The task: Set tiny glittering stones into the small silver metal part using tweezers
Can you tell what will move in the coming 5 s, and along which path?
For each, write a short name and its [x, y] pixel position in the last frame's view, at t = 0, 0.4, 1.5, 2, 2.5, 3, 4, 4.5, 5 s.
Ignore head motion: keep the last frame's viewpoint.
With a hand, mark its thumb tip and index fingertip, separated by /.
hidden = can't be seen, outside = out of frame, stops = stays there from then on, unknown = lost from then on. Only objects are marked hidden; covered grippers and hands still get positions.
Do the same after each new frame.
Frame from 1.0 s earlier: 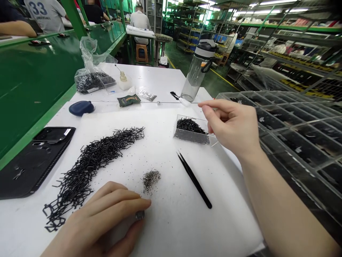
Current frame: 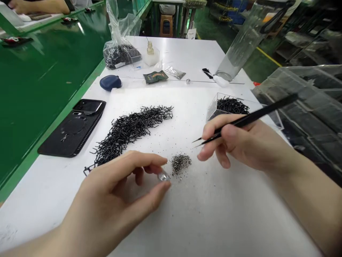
black tweezers: [246, 120] [223, 139] [225, 152] [227, 158] [228, 156] [228, 156] [227, 156] [238, 141] [226, 139]
small silver metal part: [164, 176] [171, 194] stops
left hand: [156, 177]/[164, 168] [166, 191]/[175, 190] [169, 189]/[175, 192] [171, 189]/[174, 195] [169, 189]/[174, 193] [170, 189]/[176, 191] [169, 189]/[176, 193] [166, 187]/[175, 193] [168, 189]/[176, 193]
right hand: [208, 130]/[200, 140] [188, 160]/[185, 156] [185, 187]/[184, 184] [183, 197]/[179, 197] [187, 197]/[180, 197] [185, 194]/[177, 194] [185, 197]/[178, 194] [191, 172]/[191, 169] [188, 169]/[190, 166]

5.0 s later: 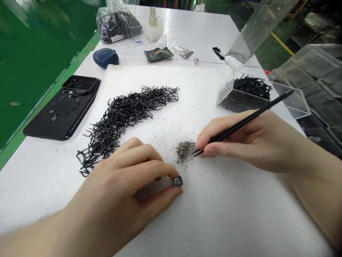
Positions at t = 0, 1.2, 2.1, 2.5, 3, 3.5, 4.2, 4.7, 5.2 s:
black tweezers: [242, 124] [242, 129] [240, 144] [240, 141] [241, 140] [240, 142] [239, 143] [240, 145] [290, 124]
right hand: [197, 156]/[198, 153] [197, 157]/[196, 155] [191, 184]/[188, 186] [191, 178]/[191, 181] [192, 183]/[189, 185] [190, 182]/[189, 186] [190, 184]/[188, 185] [191, 185]/[189, 185] [223, 134]/[226, 137]

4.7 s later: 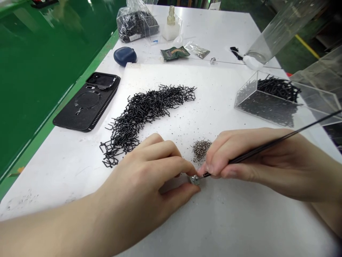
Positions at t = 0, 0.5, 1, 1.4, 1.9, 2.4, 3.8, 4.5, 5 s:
black tweezers: [270, 145] hidden [273, 191] stops
small silver metal part: [194, 180] [194, 179] [193, 177] [196, 179] [201, 184] hidden [183, 158] [185, 144] [187, 144]
small bent black piece: hidden hidden hidden hidden hidden [127, 129] [215, 132] [207, 142] [203, 144]
left hand: [189, 174]/[197, 177] [186, 173]/[195, 181] [187, 179]/[193, 179] [196, 183]/[193, 178] [200, 184]/[197, 180] [206, 187]/[196, 183] [186, 172]/[195, 162] [199, 155]/[194, 143] [204, 155]/[196, 137]
right hand: [213, 182]/[213, 181] [250, 134]/[256, 136] [275, 138]/[248, 141] [136, 150]/[126, 162] [141, 156]/[133, 170] [130, 132]/[136, 134] [208, 137]/[220, 137] [212, 149]/[224, 161] unknown

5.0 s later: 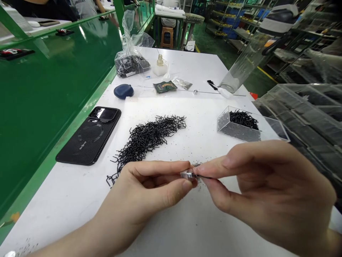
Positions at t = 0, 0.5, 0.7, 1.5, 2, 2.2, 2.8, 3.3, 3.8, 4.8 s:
small silver metal part: [188, 175] [187, 175] [188, 175] [192, 184] [191, 184] [191, 184] [183, 173] [190, 187] [196, 199] [196, 199]
small bent black piece: [200, 176] [199, 176] [200, 177] [206, 186] [206, 186] [206, 186] [215, 158] [213, 162] [212, 161] [235, 140]
left hand: [202, 183]/[194, 167] [200, 183]/[193, 168] [202, 186]/[193, 167] [212, 206]/[195, 183] [214, 203]/[195, 185] [215, 203]/[196, 185] [199, 178]/[195, 165] [198, 209]/[213, 211] [180, 200]/[220, 170] unknown
right hand: [205, 176]/[224, 171] [206, 176]/[221, 175] [204, 175]/[217, 174] [206, 183]/[218, 190] [205, 185]/[216, 194] [203, 185]/[217, 192] [208, 165]/[231, 158] [206, 169]/[227, 167] [206, 168]/[227, 166] [233, 143]/[246, 138]

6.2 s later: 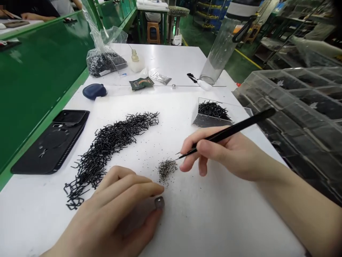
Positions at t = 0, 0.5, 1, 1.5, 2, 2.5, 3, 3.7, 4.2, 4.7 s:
black tweezers: [227, 133] [207, 148] [209, 152] [211, 156] [206, 169] [204, 164] [204, 166] stops
left hand: [149, 200]/[163, 194] [152, 202]/[163, 202] [150, 201]/[165, 202] [156, 199]/[165, 200] [158, 199]/[163, 204] [159, 197]/[161, 204] [158, 198]/[161, 207] [158, 196]/[160, 205] [158, 197]/[160, 206] [156, 200]/[158, 208]
right hand: [188, 147]/[179, 155] [175, 169]/[172, 166] [175, 173]/[171, 172] [175, 185]/[173, 183] [172, 204]/[165, 204] [171, 195]/[170, 201] [172, 198]/[169, 204] stops

